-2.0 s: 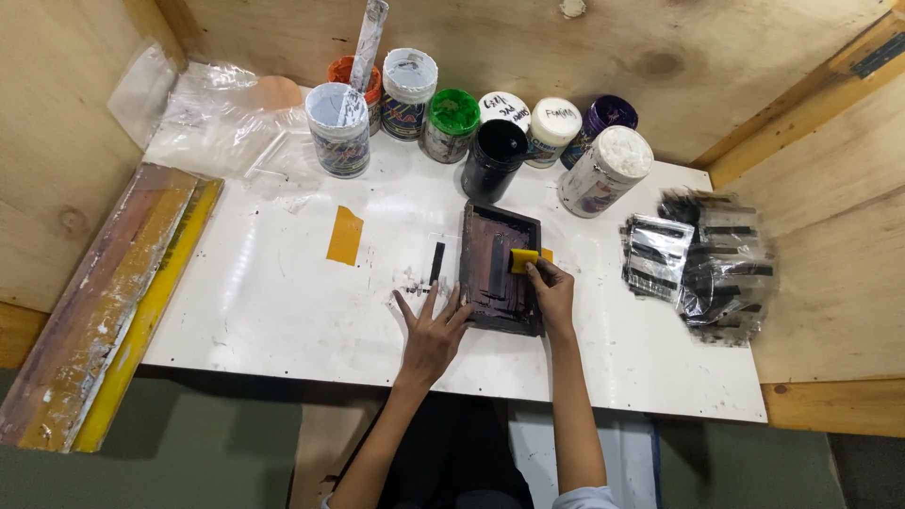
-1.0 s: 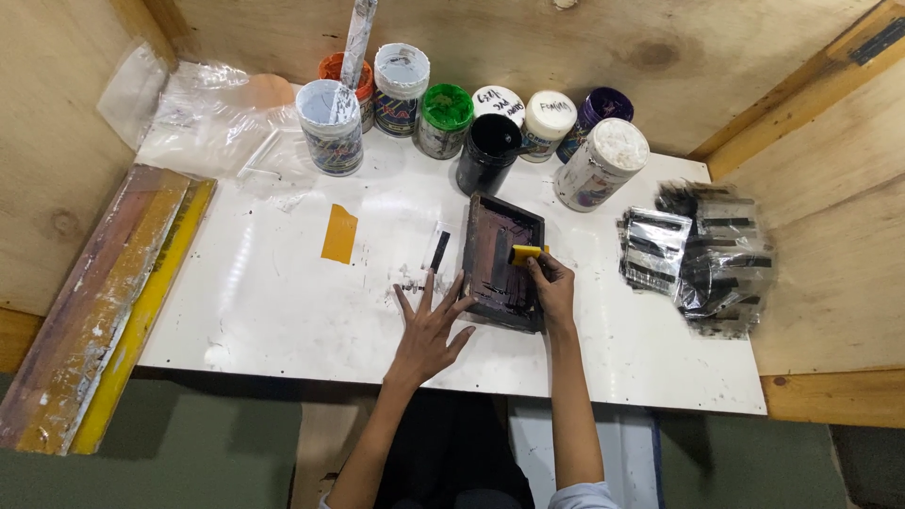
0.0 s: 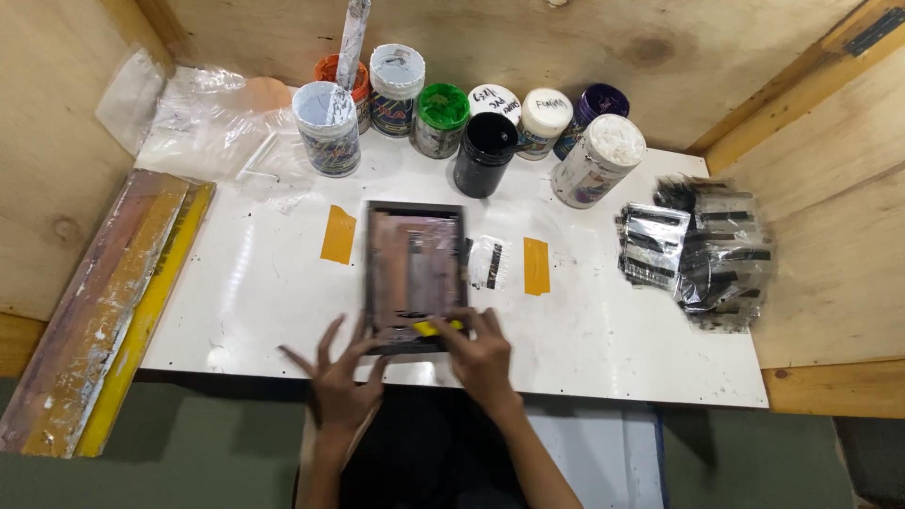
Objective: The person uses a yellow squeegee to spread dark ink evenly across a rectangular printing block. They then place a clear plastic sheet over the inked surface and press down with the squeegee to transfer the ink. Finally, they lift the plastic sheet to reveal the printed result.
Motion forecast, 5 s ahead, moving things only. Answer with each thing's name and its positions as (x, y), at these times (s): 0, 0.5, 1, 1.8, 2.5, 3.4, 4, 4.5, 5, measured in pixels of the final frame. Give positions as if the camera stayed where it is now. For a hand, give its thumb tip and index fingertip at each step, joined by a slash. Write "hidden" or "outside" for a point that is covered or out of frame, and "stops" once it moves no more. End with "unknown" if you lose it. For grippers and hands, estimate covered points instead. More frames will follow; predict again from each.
black wooden printing screen frame: (416, 277) (301, 290) (278, 296) stops
small yellow squeegee: (436, 327) (317, 338) stops
clear plastic sheet with black stripes: (471, 263) (471, 263) (462, 263) (472, 241) (445, 254) (409, 246) (438, 226) (538, 193) (677, 237)
left hand: (389, 356)/(380, 343) (290, 371)/(275, 366) (268, 377)/(244, 364) (435, 270)/(411, 246) (402, 231)/(439, 205) (373, 229)/(371, 201) (356, 224)/(406, 195) (360, 225)/(412, 193) (369, 223)/(412, 197)
right hand: (457, 332)/(430, 315) (443, 283)/(447, 266) (481, 250)/(490, 241) (501, 232)/(500, 224) (474, 239)/(464, 233) (455, 250)/(455, 241) (482, 233)/(485, 222) (568, 223)/(575, 213) (668, 274)/(681, 274)

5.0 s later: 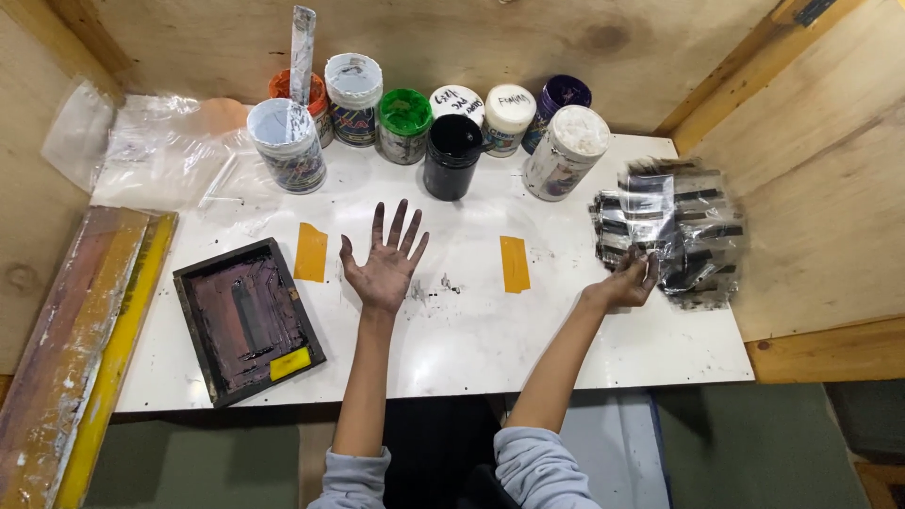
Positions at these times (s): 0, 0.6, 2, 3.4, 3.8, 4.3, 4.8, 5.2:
clear plastic sheet with black stripes: (648, 221) (628, 228) stops
left hand: (337, 238)/(379, 206) (345, 237)/(379, 208) (348, 235)/(380, 208) (351, 235)/(382, 207) (363, 239)/(379, 212) (228, 214)/(221, 193) (186, 217)/(178, 204) (170, 192)/(156, 195)
right hand: (643, 257)/(656, 256) (637, 258)/(644, 254) (639, 258)/(643, 257) (632, 259)/(642, 264) (654, 273)/(663, 282) (646, 259)/(653, 259) (647, 254)/(650, 252) (643, 256)/(646, 254)

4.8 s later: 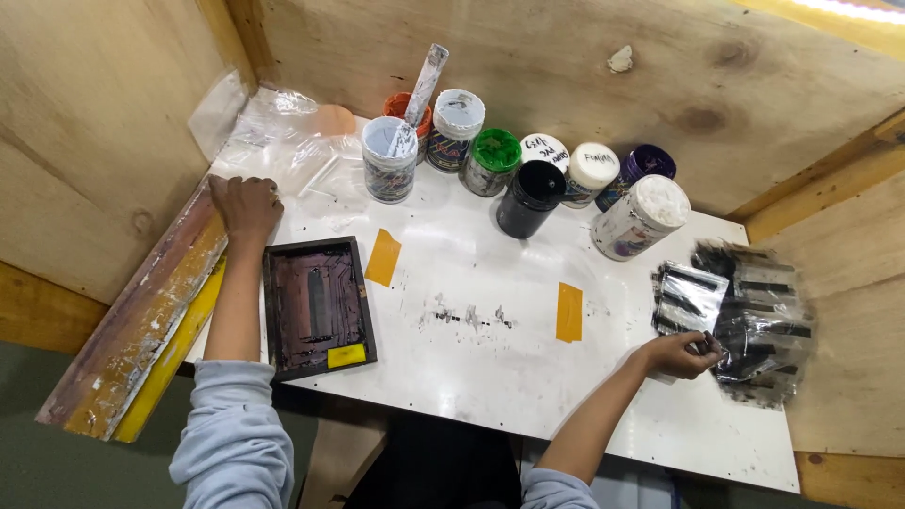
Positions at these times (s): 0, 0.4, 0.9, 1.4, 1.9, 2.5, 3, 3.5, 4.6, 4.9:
blank clear plastic sheet: hidden (251, 160) (256, 149) (240, 152) (249, 143) (507, 309) (508, 302) (502, 300) stops
left hand: (278, 202)/(275, 189) (272, 178)/(260, 177) (221, 154)/(219, 142) (200, 144)/(203, 135) (204, 131)/(199, 119) (486, 269)/(479, 273) (472, 268)/(465, 271) (465, 261)/(455, 270) (456, 263)/(454, 247) (462, 266)/(459, 251)
right hand: (705, 336)/(708, 335) (700, 337)/(704, 336) (698, 335)/(701, 333) (698, 336)/(700, 331) (698, 334)/(701, 330) (542, 291)/(539, 272) (540, 295)/(545, 267) (494, 311)/(510, 266) (531, 273)/(526, 279) (531, 266)/(523, 276)

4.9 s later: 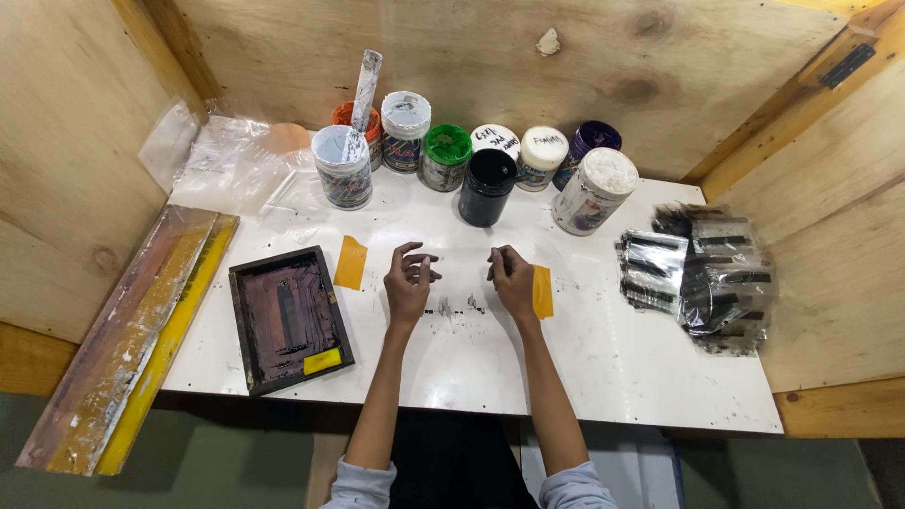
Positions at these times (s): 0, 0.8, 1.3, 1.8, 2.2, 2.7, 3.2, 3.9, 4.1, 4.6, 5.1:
black wooden printing screen frame: (290, 320) (290, 320) (290, 320) (290, 320) (290, 320) (289, 318) (364, 295) (411, 287) stops
small yellow squeegee: (321, 361) (321, 361) (321, 361) (321, 361) (321, 361) (321, 361) (321, 361) (321, 361) (321, 361) (321, 361) (430, 324)
left hand: (425, 260)/(421, 246) (414, 265)/(405, 247) (411, 269)/(405, 251) (411, 270)/(410, 256) (387, 330)/(381, 322) (285, 392)/(258, 375) (346, 360)/(331, 352) (390, 340)/(378, 332) (393, 343)/(381, 333) stops
right hand: (494, 251)/(488, 262) (465, 266)/(470, 264) (464, 269)/(467, 263) (469, 272)/(470, 254) (489, 260)/(491, 247) (489, 262)/(489, 252) (494, 262)/(494, 253) (489, 262)/(490, 252) (489, 262)/(488, 252) (444, 310)/(452, 292) (433, 331)/(435, 321)

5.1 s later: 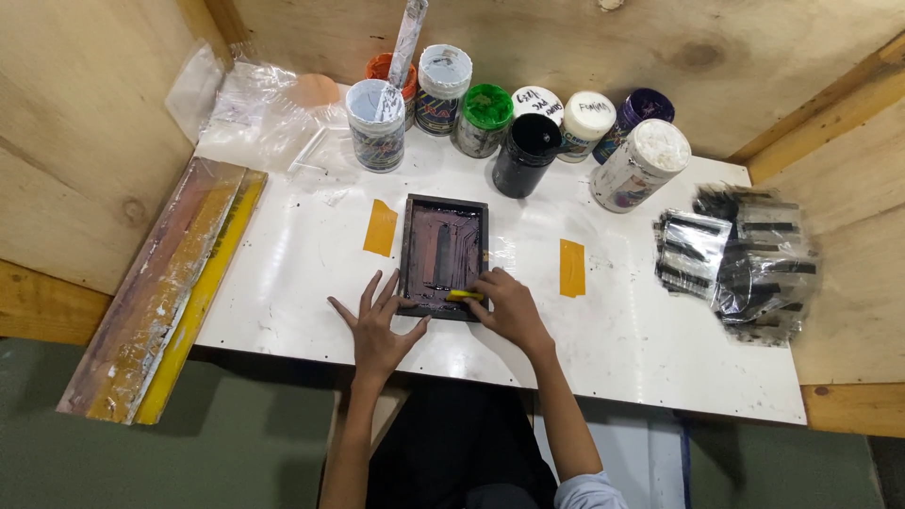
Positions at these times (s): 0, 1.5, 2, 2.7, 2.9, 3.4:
small yellow squeegee: (465, 296) (446, 245) (442, 272) (449, 271) (453, 263) (441, 292)
right hand: (466, 303)/(469, 292) (452, 254)/(446, 248) (453, 282)/(441, 275) (453, 278)/(451, 272) (459, 267)/(460, 260) (445, 293)/(444, 285)

